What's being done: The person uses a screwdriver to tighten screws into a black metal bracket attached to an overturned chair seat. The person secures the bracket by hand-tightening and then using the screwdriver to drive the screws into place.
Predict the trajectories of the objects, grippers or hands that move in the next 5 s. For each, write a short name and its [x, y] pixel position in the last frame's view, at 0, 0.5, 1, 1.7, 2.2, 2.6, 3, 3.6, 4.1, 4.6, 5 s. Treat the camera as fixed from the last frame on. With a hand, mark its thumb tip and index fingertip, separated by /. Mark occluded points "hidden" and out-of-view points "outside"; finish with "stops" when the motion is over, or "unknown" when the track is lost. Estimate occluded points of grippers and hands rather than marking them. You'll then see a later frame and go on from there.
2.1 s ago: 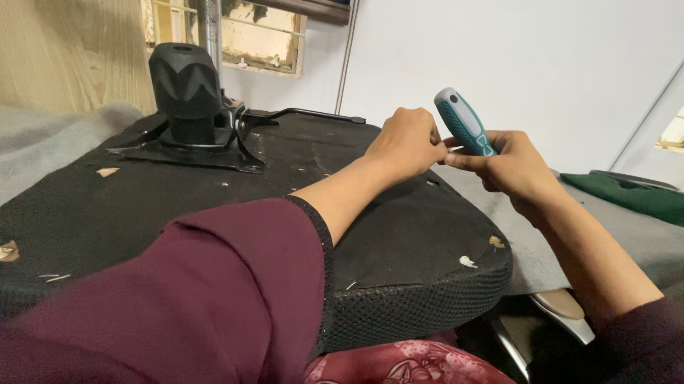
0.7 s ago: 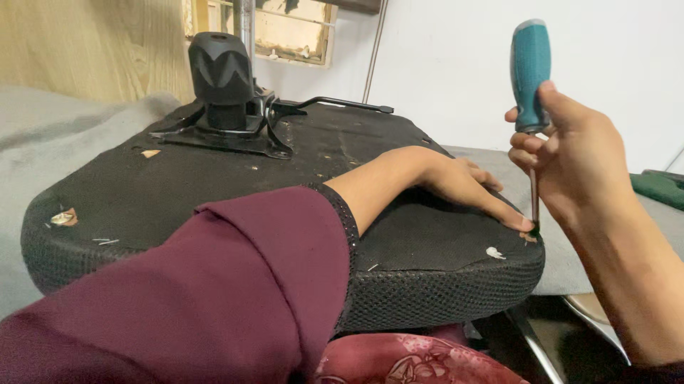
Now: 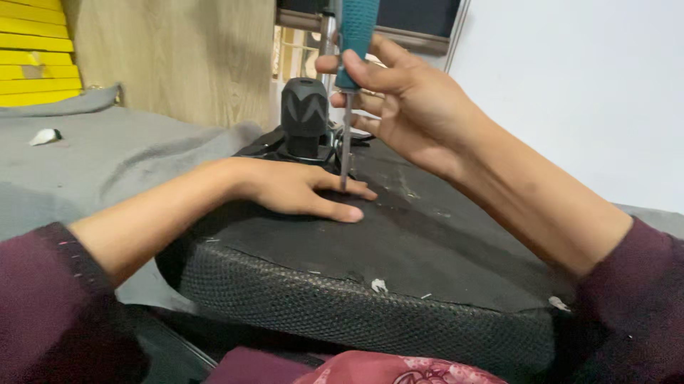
teal and grey screwdriver: [351, 66] [220, 62] [157, 76] [159, 79] [165, 72] [173, 73] [172, 75] [184, 74] [169, 70] [120, 65] [171, 75]
left hand: [355, 216]/[371, 195] [181, 179]/[205, 177] [152, 204]/[171, 191] [159, 207]/[175, 202] [169, 203]/[161, 206] [166, 212]/[154, 208] [164, 218]/[167, 207] [171, 212]/[154, 209] [171, 211]/[175, 199] [174, 209]/[155, 211] [162, 209]/[155, 200]
right hand: [349, 56]/[329, 37] [221, 59]/[214, 34] [157, 84]/[141, 56] [155, 87]/[135, 62] [149, 0]/[159, 36] outside outside outside outside [122, 23]/outside outside

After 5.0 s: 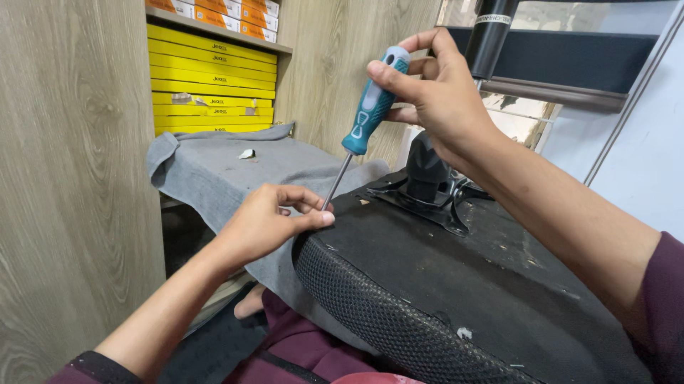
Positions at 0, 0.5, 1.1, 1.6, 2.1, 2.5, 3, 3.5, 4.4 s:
right hand: [378, 72]/[397, 56] [391, 61]/[380, 53] [401, 64]/[391, 55] [398, 56]/[387, 58] [401, 61]/[400, 52] [391, 61]/[382, 45] [389, 57]/[375, 33] [397, 56]/[385, 43] [397, 55]/[390, 48]

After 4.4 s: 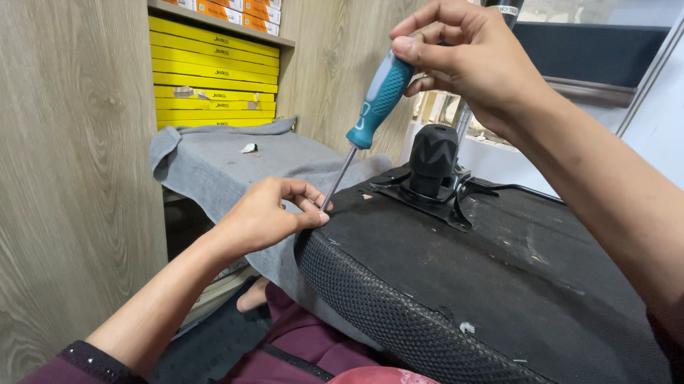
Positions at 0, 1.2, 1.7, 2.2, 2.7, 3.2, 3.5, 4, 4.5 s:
right hand: [399, 45]/[391, 38] [408, 37]/[390, 34] [408, 41]/[385, 26] [405, 44]/[387, 25] [413, 39]/[406, 34] [410, 44]/[393, 31] [410, 32]/[401, 36] [409, 49]/[387, 28] [396, 54]/[395, 33]

